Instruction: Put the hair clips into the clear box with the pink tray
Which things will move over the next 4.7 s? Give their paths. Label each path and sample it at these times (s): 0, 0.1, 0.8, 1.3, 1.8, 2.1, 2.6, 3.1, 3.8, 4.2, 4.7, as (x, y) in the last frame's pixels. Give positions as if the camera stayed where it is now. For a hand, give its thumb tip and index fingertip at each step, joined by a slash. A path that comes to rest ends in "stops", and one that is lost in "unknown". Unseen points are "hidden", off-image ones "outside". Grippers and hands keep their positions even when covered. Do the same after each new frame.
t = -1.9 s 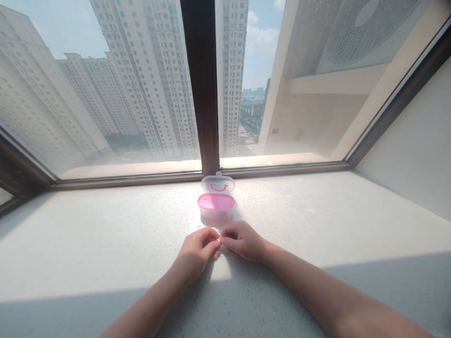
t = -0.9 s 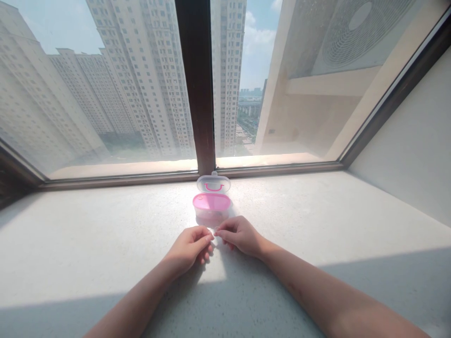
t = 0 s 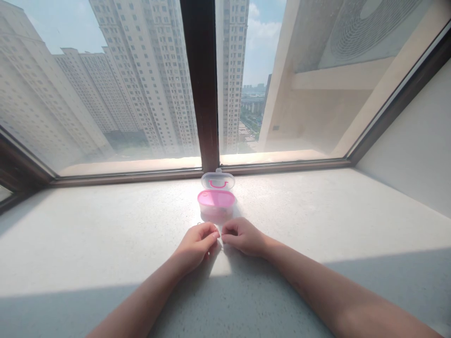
right hand: (224, 239)/(231, 244) (223, 237)/(231, 243) (220, 234)/(225, 237) (222, 231)/(225, 234) stops

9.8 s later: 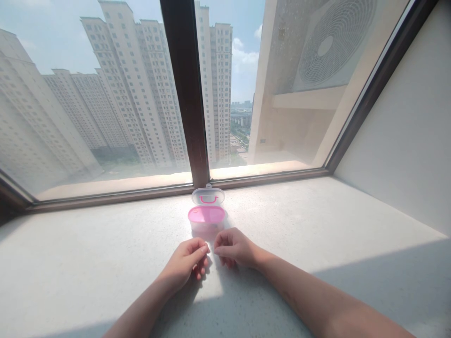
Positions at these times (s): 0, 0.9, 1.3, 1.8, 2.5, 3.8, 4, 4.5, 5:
left hand: (211, 245)/(207, 256) (210, 246)/(206, 256) (209, 246)/(205, 255) (210, 248)/(206, 257) (209, 247)/(209, 255) (212, 252)/(208, 263) (213, 256)/(209, 264) stops

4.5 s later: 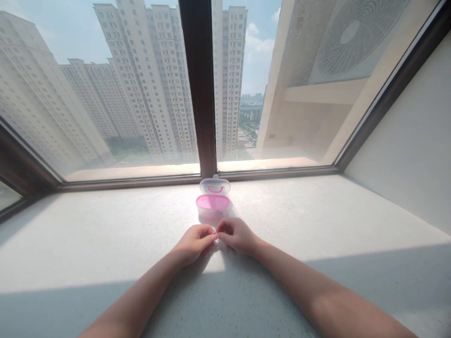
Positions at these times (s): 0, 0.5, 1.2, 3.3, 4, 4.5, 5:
small thin metal hair clip: (216, 235) (217, 237) (223, 194) (223, 201) stops
small thin metal hair clip: hidden hidden (189, 237) (191, 233) (193, 226) (195, 224) (204, 227)
left hand: (218, 234)/(214, 244) (219, 237)/(214, 243) (222, 244)/(217, 248) (190, 237)/(189, 238) (193, 227)/(193, 230) (197, 223)/(197, 224) (206, 228)/(205, 232)
right hand: (217, 236)/(219, 235) (215, 239)/(218, 238) (225, 197)/(225, 199) unknown

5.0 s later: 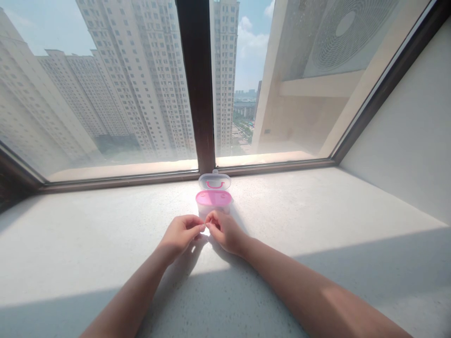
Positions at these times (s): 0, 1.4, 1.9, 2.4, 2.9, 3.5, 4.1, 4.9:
small thin metal hair clip: (206, 224) (218, 230) stops
left hand: (208, 226)/(207, 230) (219, 230)/(219, 233) (220, 231)/(213, 245) (218, 229)/(214, 238) (217, 233)/(215, 240) stops
right hand: (209, 227)/(209, 227) (218, 234)/(220, 239) (221, 237)/(225, 240) (221, 230)/(224, 234) (222, 231)/(224, 234) (221, 231)/(224, 235) (221, 232)/(224, 235) (221, 235)/(224, 237)

